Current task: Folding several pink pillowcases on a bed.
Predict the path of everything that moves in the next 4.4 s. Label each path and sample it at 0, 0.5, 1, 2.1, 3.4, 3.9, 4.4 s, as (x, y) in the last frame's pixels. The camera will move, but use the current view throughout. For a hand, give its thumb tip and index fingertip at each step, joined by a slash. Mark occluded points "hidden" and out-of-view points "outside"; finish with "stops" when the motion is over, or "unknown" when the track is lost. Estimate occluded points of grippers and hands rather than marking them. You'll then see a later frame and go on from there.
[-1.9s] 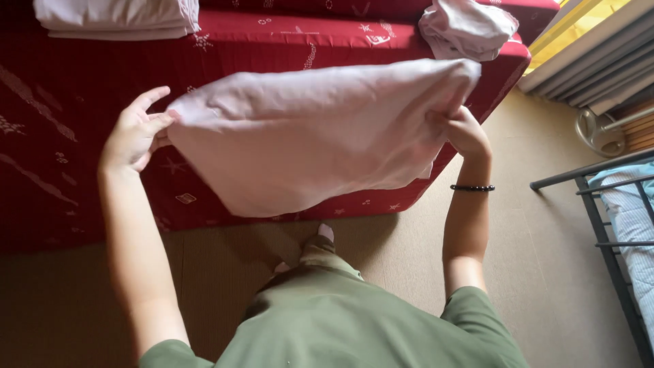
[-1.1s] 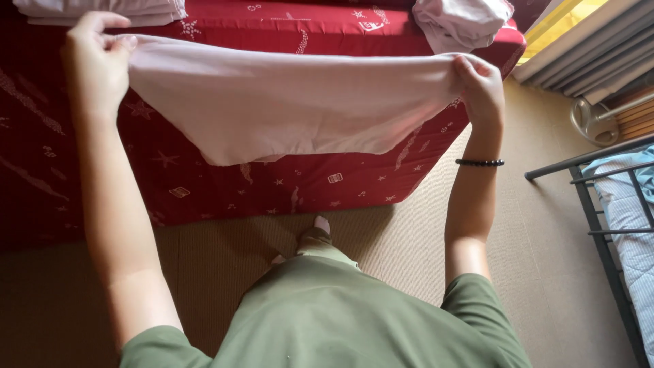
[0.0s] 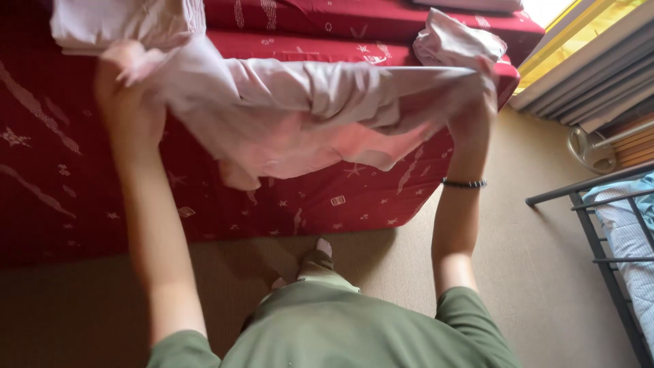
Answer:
pink pillowcase: (312, 112) (308, 127) (300, 129) (280, 107) (207, 145) (244, 146) (275, 147)
left hand: (149, 71)/(138, 70) (153, 74)/(155, 66) (142, 56)/(161, 45) (119, 52)/(117, 31) (190, 53)/(212, 53) unknown
right hand: (458, 81)/(446, 67) (477, 96)/(464, 92) (477, 100)/(474, 69) (449, 80)/(452, 50) (373, 137)/(371, 129) (264, 245)/(259, 235) (396, 171)/(402, 143)

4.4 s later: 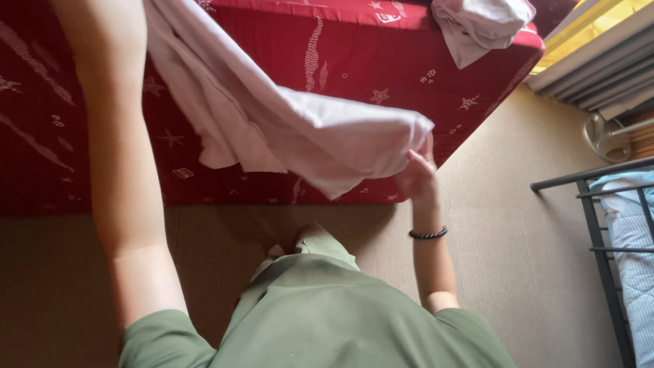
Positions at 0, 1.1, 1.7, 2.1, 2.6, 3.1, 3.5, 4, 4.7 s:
pink pillowcase: (281, 118) (324, 124) (311, 133) (333, 146) (344, 169) (361, 161) (346, 162) outside (308, 80)
left hand: outside (129, 70)/(135, 64) (174, 70)/(169, 68) (333, 101)/(328, 95) (282, 146)/(275, 117) (295, 168)/(285, 139) (284, 177)/(277, 162) outside (254, 156)/(251, 149)
right hand: (408, 153)/(417, 122) (511, 72)/(519, 63) (455, 65)/(451, 62) (342, 106)/(343, 84) (403, 107)/(408, 93) (434, 119)/(441, 108) (443, 141)/(445, 126) outside (378, 148)/(379, 139)

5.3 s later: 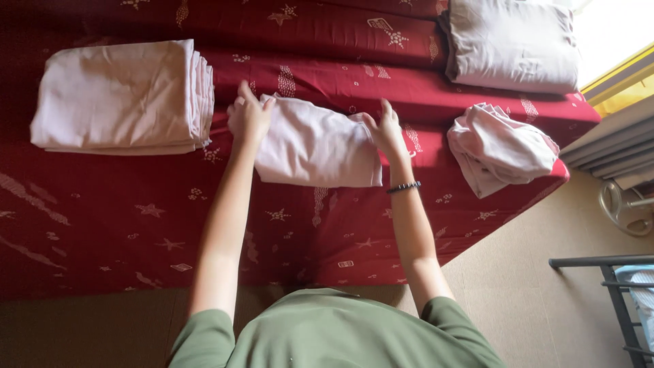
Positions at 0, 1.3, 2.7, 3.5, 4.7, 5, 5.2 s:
pink pillowcase: (317, 143) (130, 85) (122, 76) (122, 76) (122, 76) hidden hidden
pink pillowcase: (499, 147) (499, 147) (499, 147) (499, 147) (374, 202) (331, 246) (271, 277)
left hand: (269, 99)/(249, 92) (87, 125)/(96, 117) (46, 163)/(18, 147) (398, 186)/(401, 178) (297, 185)/(295, 177) (338, 182)/(350, 182) (315, 212)/(326, 197)
right hand: (367, 116)/(388, 101) (219, 111)/(224, 96) (280, 209)/(282, 188) (425, 300)/(437, 291) (427, 200)/(417, 196) (371, 203)/(380, 147) (330, 199)/(323, 174)

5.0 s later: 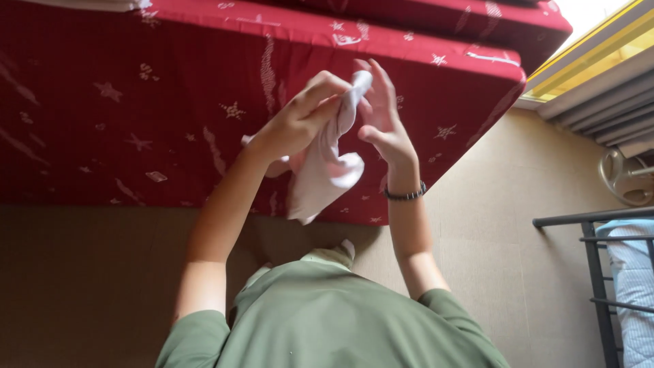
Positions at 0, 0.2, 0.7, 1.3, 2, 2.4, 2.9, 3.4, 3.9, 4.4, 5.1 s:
pink pillowcase: (325, 164) (264, 198) (278, 182) (306, 152) (305, 156) (304, 170) (282, 172) (308, 123) (295, 208) (291, 176) (281, 172)
left hand: (335, 103)/(347, 101) (311, 129)/(322, 114) (247, 174)/(249, 157) (204, 101)/(209, 111) (298, 199)/(277, 179) (156, 133)/(159, 128) (131, 103)/(119, 109) (77, 88)/(60, 66) (191, 138)/(198, 139) (161, 121)/(162, 109) (140, 135)/(152, 129)
right hand: (368, 127)/(380, 71) (329, 132)/(323, 107) (369, 98)/(365, 86) (526, 112)/(535, 93) (396, 106)/(399, 103) (516, 98)/(521, 96) (495, 133)/(510, 120) (515, 109)/(519, 104) (434, 181)/(428, 172) (449, 155)/(438, 142) (466, 153)/(454, 149)

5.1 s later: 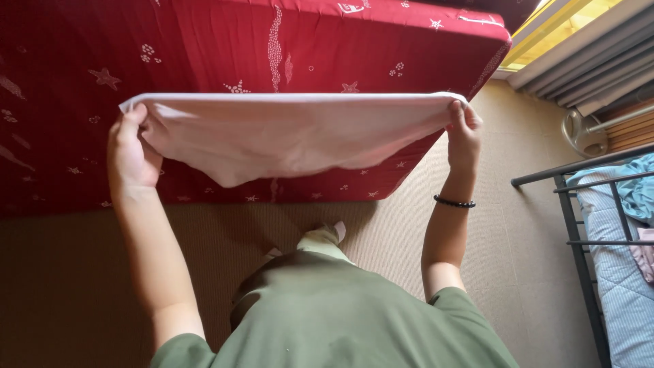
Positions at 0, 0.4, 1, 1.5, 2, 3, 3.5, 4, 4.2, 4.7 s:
pink pillowcase: (291, 133) (314, 160) (315, 118) (310, 125) (314, 125) (317, 141) (328, 121) (298, 153) (296, 155) (293, 111)
left hand: (141, 110)/(151, 104) (176, 102)/(174, 108) (148, 68)/(142, 52) (141, 101)/(161, 75) (175, 74)/(185, 77) (155, 121)/(177, 112) (156, 127)/(175, 108) (159, 144)/(162, 131) (136, 105)/(148, 113) (132, 46)/(141, 55)
right hand: (456, 105)/(444, 104) (482, 110)/(471, 103) (488, 103)/(502, 88) (458, 113)/(472, 99) (426, 79)/(422, 87) (461, 135)/(437, 124) (473, 144)/(456, 124) (484, 123)/(463, 101) (471, 119)/(451, 107) (475, 86)/(484, 85)

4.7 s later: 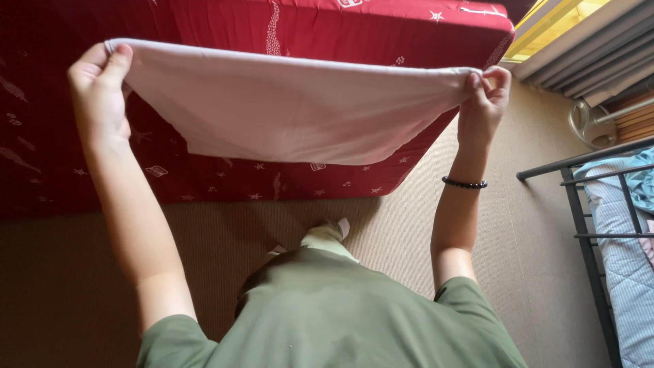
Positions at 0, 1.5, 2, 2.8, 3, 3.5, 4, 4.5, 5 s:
pink pillowcase: (291, 107) (293, 95) (299, 106) (320, 138) (329, 126) (329, 173) (327, 162) (306, 61) outside
left hand: (124, 45)/(133, 54) (104, 19)/(104, 21) (96, 16)/(98, 27) (244, 79)/(230, 74) (326, 107)/(323, 101) (316, 145)/(301, 124) (256, 159)/(244, 147) outside (240, 70)/(222, 66)
right hand: (476, 77)/(486, 74) (485, 61)/(484, 51) (504, 76)/(505, 70) (409, 85)/(408, 79) (355, 103)/(355, 92) (367, 127)/(369, 114) (426, 135)/(426, 125) outside (400, 63)/(407, 59)

